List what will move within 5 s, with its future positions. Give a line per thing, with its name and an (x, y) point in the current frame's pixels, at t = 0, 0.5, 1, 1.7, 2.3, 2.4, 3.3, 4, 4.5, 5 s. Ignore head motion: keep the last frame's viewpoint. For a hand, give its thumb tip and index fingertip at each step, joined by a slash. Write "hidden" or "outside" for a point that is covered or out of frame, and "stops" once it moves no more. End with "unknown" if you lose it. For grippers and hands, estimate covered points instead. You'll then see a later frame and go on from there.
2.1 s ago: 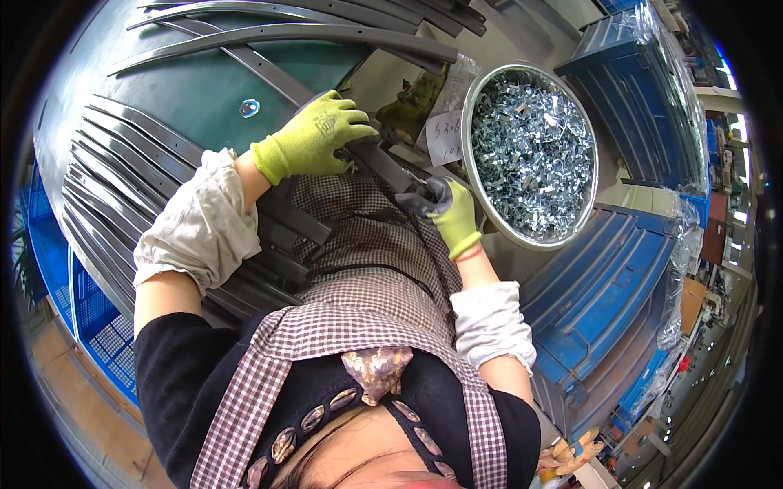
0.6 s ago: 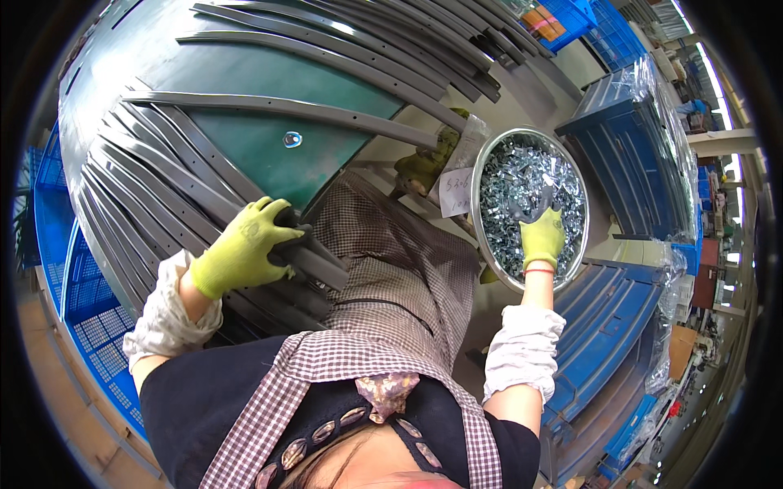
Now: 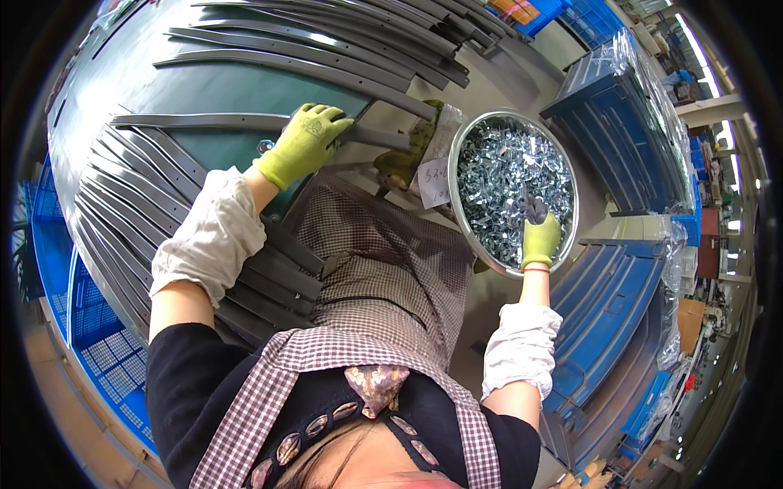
long curved dark metal strip: (263, 122) (281, 153) (289, 160) (289, 160) (293, 161) (290, 162) (284, 159) (278, 156) (277, 156) (249, 162)
small thin metal tool: hidden hidden hidden (409, 259) (420, 244) (421, 240) (413, 250) (408, 243) (400, 243) hidden
left hand: (338, 146)/(352, 121) (346, 207)/(371, 182) (359, 294)/(387, 256) (368, 267)/(384, 254) (360, 230)/(396, 197) (346, 227)/(378, 190) (343, 223)/(369, 194) (346, 220)/(369, 193) (345, 222)/(366, 195) (318, 228)/(345, 201)
right hand: (526, 204)/(529, 198) (532, 205)/(528, 198) (405, 273)/(404, 237) (385, 291)/(393, 252) (411, 264)/(417, 239) (410, 259)/(417, 234) (422, 261)/(416, 249) (421, 262)/(415, 249) (408, 258)/(409, 245) (494, 208)/(516, 193)

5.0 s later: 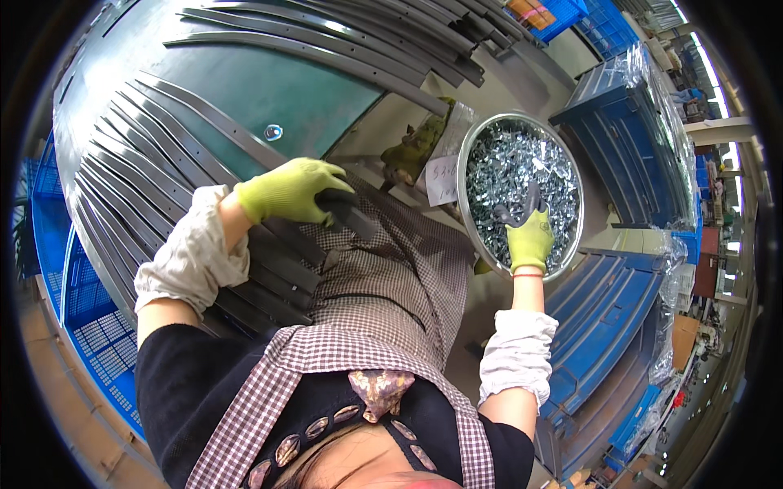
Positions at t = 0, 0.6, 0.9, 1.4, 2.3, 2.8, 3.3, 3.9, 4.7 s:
long curved dark metal strip: (254, 147) (231, 146) stops
long curved dark metal strip: (318, 54) (312, 51) (303, 87) (294, 100) (301, 109) (301, 107) (298, 108) (299, 110) (289, 116)
small thin metal tool: hidden hidden hidden hidden (416, 246) (408, 208) (411, 198) (407, 214) (410, 226)
left hand: (321, 219)/(350, 194) (378, 106)/(390, 82) (347, 149)/(369, 128) (336, 167)/(361, 140) (370, 265)/(381, 256) (344, 181)/(380, 151) (345, 185)/(376, 160) (347, 186)/(378, 163) (349, 194)/(374, 170)
right hand: (500, 211)/(523, 197) (519, 205)/(528, 214) (526, 212)/(528, 203) (540, 212)/(548, 200) (400, 271)/(387, 250) (393, 222)/(407, 202) (398, 208)/(408, 203) (411, 221)/(412, 216) (424, 237)/(430, 230)

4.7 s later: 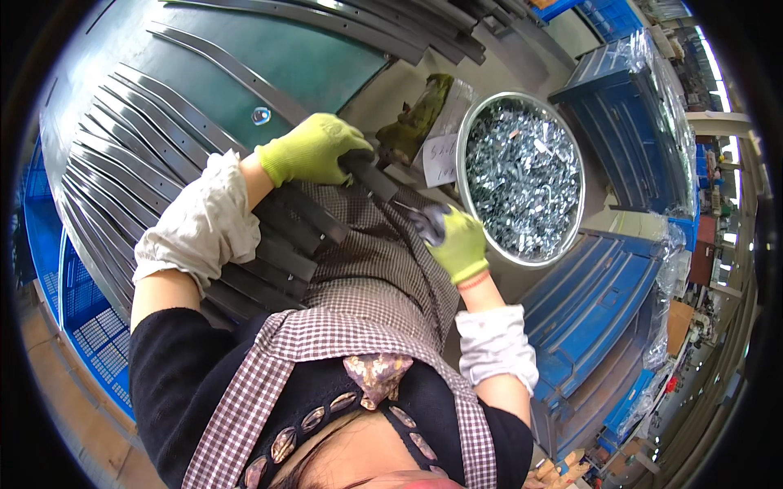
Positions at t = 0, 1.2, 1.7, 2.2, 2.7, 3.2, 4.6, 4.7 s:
long curved dark metal strip: (275, 99) (160, 150) hidden hidden hidden hidden hidden hidden
long curved dark metal strip: (303, 17) (303, 17) (291, 41) (297, 73) (302, 83) (302, 83) (286, 98) (288, 95)
small thin metal tool: (406, 209) hidden hidden hidden (412, 231) (379, 241) (406, 205) (419, 210)
left hand: (342, 178)/(367, 151) (270, 94)/(264, 85) (347, 84)/(364, 63) (360, 155)/(380, 125) (374, 237)/(378, 216) (366, 236)/(372, 222) (340, 172)/(371, 151) (341, 173)/(373, 150)
right hand: (421, 220)/(427, 213) (504, 189)/(516, 181) (528, 196)/(530, 186) (502, 211)/(495, 186) (398, 248)/(411, 202) (376, 261)/(391, 217) (411, 212)/(414, 197) (421, 223)/(419, 211)

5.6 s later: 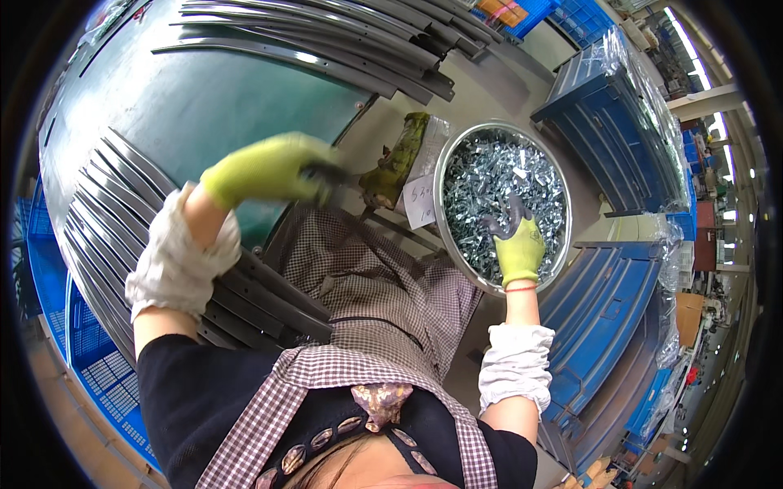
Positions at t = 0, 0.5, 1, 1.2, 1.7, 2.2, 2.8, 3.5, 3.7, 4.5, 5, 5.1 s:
long curved dark metal strip: (281, 54) (271, 85) (263, 141) (271, 148) (271, 148) (268, 142) (269, 150) (262, 150) (256, 158) (176, 181) hidden hidden
long curved dark metal strip: hidden hidden hidden hidden hidden hidden hidden hidden hidden (315, 41) (288, 43) (285, 65)
small thin metal tool: hidden hidden hidden hidden (391, 269) (397, 234) (395, 233) (388, 237) (381, 245) hidden hidden hidden
left hand: (327, 195)/(339, 178) (324, 138)/(341, 116) (326, 204)/(346, 170) (349, 266)/(368, 227) (348, 288)/(369, 272) (327, 209)/(358, 174) (325, 216)/(353, 194) (326, 214)/(349, 188) (319, 223)/(341, 198) (340, 98)/(344, 56) (330, 93)/(348, 69) (328, 125)/(345, 98)
right hand: (488, 219)/(513, 199) (504, 218)/(513, 214) (520, 216)/(521, 205) (483, 236)/(492, 218) (377, 303)/(376, 260) (386, 249)/(394, 229) (385, 240)/(392, 234) (391, 245)/(400, 245) (386, 254)/(393, 250) (500, 213)/(523, 197) (508, 224)/(510, 215) (505, 225)/(509, 215)

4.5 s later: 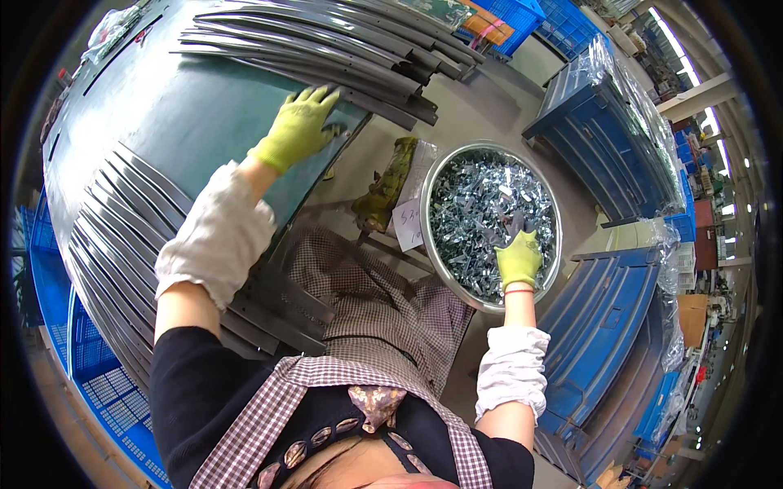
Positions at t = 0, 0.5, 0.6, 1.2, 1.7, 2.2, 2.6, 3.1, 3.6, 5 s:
long curved dark metal strip: (312, 73) (288, 75) (285, 97) (251, 180) (259, 185) (272, 194) (272, 194) (272, 194) (266, 189) (256, 189)
small thin metal tool: hidden hidden hidden hidden hidden hidden (389, 283) (389, 275) (383, 266) hidden
left hand: (336, 128)/(339, 88) (328, 123)/(344, 100) (326, 154)/(341, 128) (315, 217)/(332, 185) (306, 235)/(341, 212) (356, 321)/(373, 295) (343, 310)/(359, 300) (346, 296)/(370, 278) (323, 251)/(346, 226) (317, 254)/(342, 231)
right hand: (491, 235)/(513, 218) (500, 246)/(502, 237) (497, 247)/(501, 237) (522, 240)/(521, 231) (510, 244)/(508, 240) (416, 314)/(415, 288) (374, 316)/(372, 287) (384, 297)/(391, 273) (382, 272)/(386, 256) (446, 277)/(454, 268)

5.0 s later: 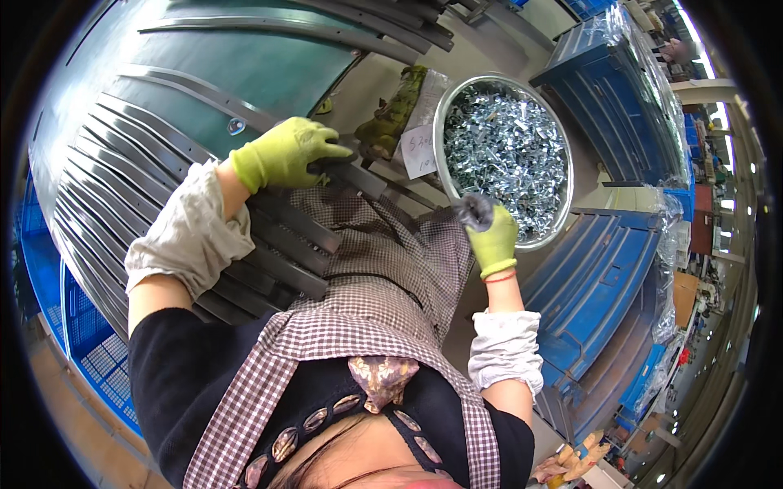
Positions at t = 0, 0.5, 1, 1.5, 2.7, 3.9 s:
long curved dark metal strip: (251, 115) (178, 136) stops
long curved dark metal strip: (284, 24) (284, 24) (276, 35) (252, 77) (269, 99) (265, 102)
small thin metal tool: hidden hidden hidden hidden (380, 217) (402, 191)
left hand: (318, 179)/(347, 153) (244, 257)/(277, 225) (325, 60)/(341, 39) (293, 129)/(314, 88) (335, 242)/(362, 224) (323, 168)/(352, 141)
right hand: (457, 208)/(465, 199) (489, 148)/(495, 154) (504, 174)/(503, 163) (471, 197)/(473, 178) (372, 254)/(370, 223) (397, 200)/(406, 193)

